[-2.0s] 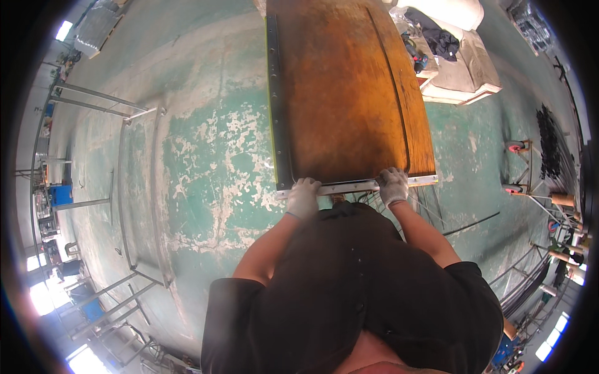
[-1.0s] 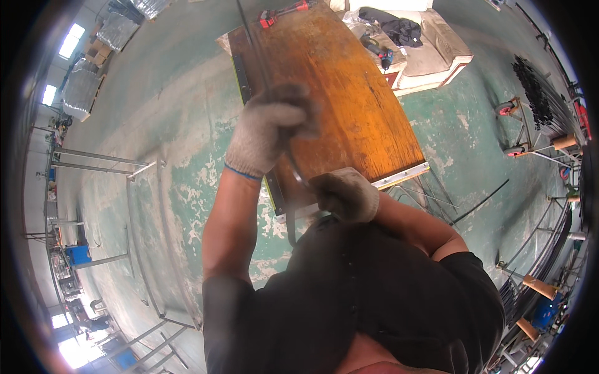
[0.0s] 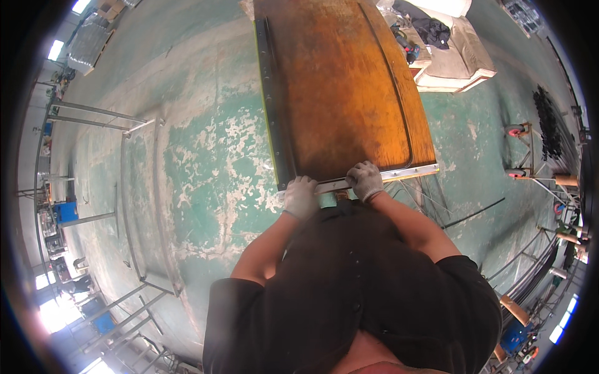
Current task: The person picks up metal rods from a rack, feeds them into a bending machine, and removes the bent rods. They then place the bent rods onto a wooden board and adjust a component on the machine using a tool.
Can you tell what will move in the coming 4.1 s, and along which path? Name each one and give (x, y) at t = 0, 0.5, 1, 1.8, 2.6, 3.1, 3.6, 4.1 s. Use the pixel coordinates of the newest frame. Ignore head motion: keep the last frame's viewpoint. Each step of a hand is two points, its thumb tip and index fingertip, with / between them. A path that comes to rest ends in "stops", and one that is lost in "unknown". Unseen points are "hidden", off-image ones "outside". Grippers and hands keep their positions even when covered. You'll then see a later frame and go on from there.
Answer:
U-shaped bent metal rod: (344, 178) (343, 178) (359, 172) (363, 143) (307, 345) (377, 353) outside (362, 323)
left hand: (314, 193)/(315, 187) (310, 192)/(308, 186) (309, 192)/(309, 183) (310, 243)/(304, 236) outside outside outside (405, 322)/(406, 322)
right hand: (348, 177)/(350, 177) (339, 180)/(340, 179) (406, 139)/(414, 129) (400, 53)/(385, 56) (310, 324)/(314, 319) (337, 335)/(324, 337) outside (337, 357)/(335, 351)

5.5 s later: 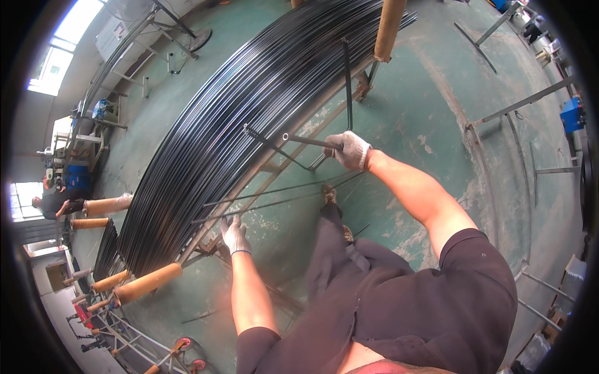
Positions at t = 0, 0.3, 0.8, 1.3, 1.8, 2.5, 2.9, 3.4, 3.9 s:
U-shaped bent metal rod: (290, 198) (316, 151) hidden hidden hidden hidden hidden hidden hidden
bundle of U-shaped bent rods: (323, 159) (337, 146) (339, 133) (416, 64) (475, 31) (496, 20) (505, 16) (510, 18) (523, 33)
left hand: (236, 216)/(226, 215) (272, 190)/(265, 188) (327, 153)/(317, 153) (445, 40)/(441, 37) outside/(497, 2) outside outside outside outside
right hand: (331, 151)/(325, 152) (355, 97)/(354, 89) (329, 89)/(326, 83) (438, 13)/(436, 7) (493, 25)/(498, 13) (521, 21)/(520, 19) unknown

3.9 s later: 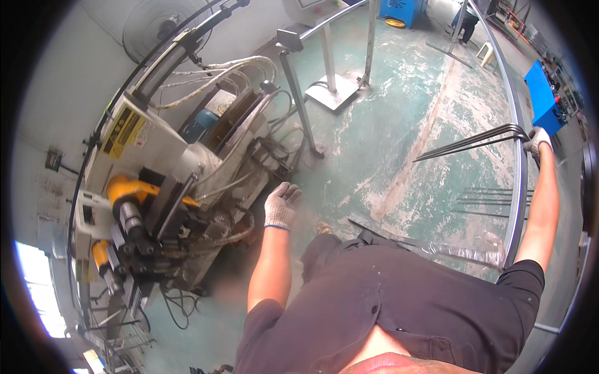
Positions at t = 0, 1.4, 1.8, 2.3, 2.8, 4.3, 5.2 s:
bundle of U-shaped bent rods: (496, 154) (456, 50) stops
L-shaped hex key: hidden (281, 51) (335, 5) outside (415, 16) outside (256, 5)
left hand: (285, 182)/(289, 182) (285, 46)/(278, 42) (321, 19)/(315, 17) (369, 3)/(365, 3) (363, 7)/(364, 8) outside outside
right hand: (532, 148)/(535, 138) (290, 49)/(290, 52) (340, 6)/(338, 8) outside (416, 16)/(415, 18) outside (242, 8)/(245, 12)

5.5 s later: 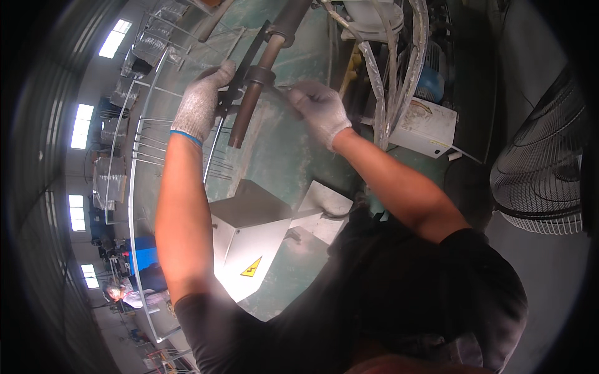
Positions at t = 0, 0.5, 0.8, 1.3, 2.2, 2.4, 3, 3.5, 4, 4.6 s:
L-shaped hex key: (284, 90) (281, 86) (278, 136) (287, 118) (287, 117) (287, 134) (294, 126) (288, 88) (293, 75) (287, 87)
round metal adjusting collar: (259, 77) (261, 78) (259, 80) (260, 78) (258, 85) (256, 92) (258, 98) (266, 77) (261, 88) (261, 88)
left hand: (232, 61)/(235, 70) (263, 73)/(263, 75) (263, 75)/(261, 77) (263, 75)/(262, 77) (260, 88)/(261, 81) (263, 95)/(260, 82) (265, 102)/(257, 86) (270, 79)/(268, 71) (265, 89)/(261, 81) (262, 81)/(260, 77)
right hand: (292, 92)/(288, 97) (281, 93)/(277, 99) (279, 92)/(272, 95) (276, 92)/(272, 99) (277, 157)/(289, 145) (283, 160)/(287, 152) (314, 109)/(316, 109) (296, 92)/(296, 86) (295, 87)/(296, 81) (274, 101)/(272, 85)

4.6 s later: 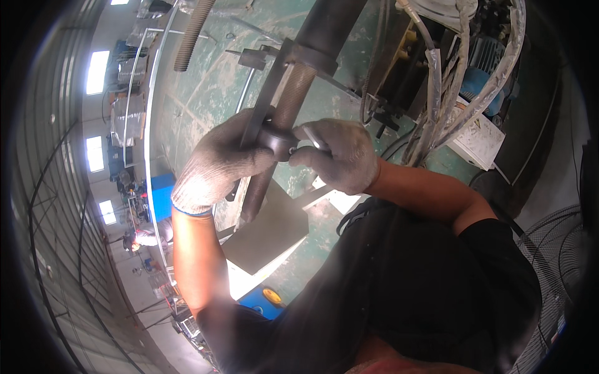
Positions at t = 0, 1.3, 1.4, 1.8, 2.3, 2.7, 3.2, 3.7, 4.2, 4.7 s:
L-shaped hex key: (314, 139) (305, 109) (306, 108) (306, 107) (309, 104) (323, 104) (374, 65) (247, 254) (227, 285) (189, 256)
round metal adjusting collar: (276, 140) (277, 135) (275, 136) (265, 145) (267, 143) (261, 150) (271, 133) hidden hidden hidden
left hand: (275, 153)/(275, 120) (285, 129)/(298, 112) (284, 130)/(300, 114) (272, 113)/(302, 127) (268, 103)/(294, 100) (222, 186)/(230, 175) (190, 310)/(179, 300) (263, 299)/(265, 294) (228, 281)/(238, 272) (190, 255)/(195, 255)
right hand: (295, 160)/(294, 134) (288, 135)/(303, 111) (286, 134)/(302, 110) (284, 130)/(304, 109) (281, 120)/(296, 102) (294, 114)/(301, 102) (331, 71)/(360, 57) (323, 243)/(323, 241) (231, 281)/(230, 280) (210, 249)/(214, 250)

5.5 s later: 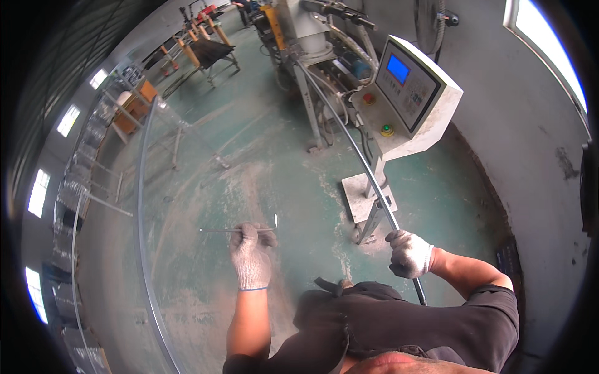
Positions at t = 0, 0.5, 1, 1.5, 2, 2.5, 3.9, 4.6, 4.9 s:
L-shaped hex key: (243, 230) (235, 127) (254, 70) (294, 29) (320, 24) (339, 21) (341, 24) (340, 28) (340, 29)
left hand: (248, 225)/(256, 226) (234, 122)/(240, 127) (259, 67)/(262, 70) (301, 30)/(302, 33) (326, 27)/(325, 30) (345, 25)/(345, 26) (346, 28)/(346, 29) (344, 32)/(343, 32) (344, 33)/(343, 33)
right hand: (395, 265)/(405, 264) (340, 185)/(343, 184) (337, 85)/(345, 84) (363, 29)/(371, 32) (369, 31)/(375, 30) (365, 26)/(370, 26) (366, 26)/(372, 28) (369, 27)/(373, 30) (371, 27)/(374, 31)

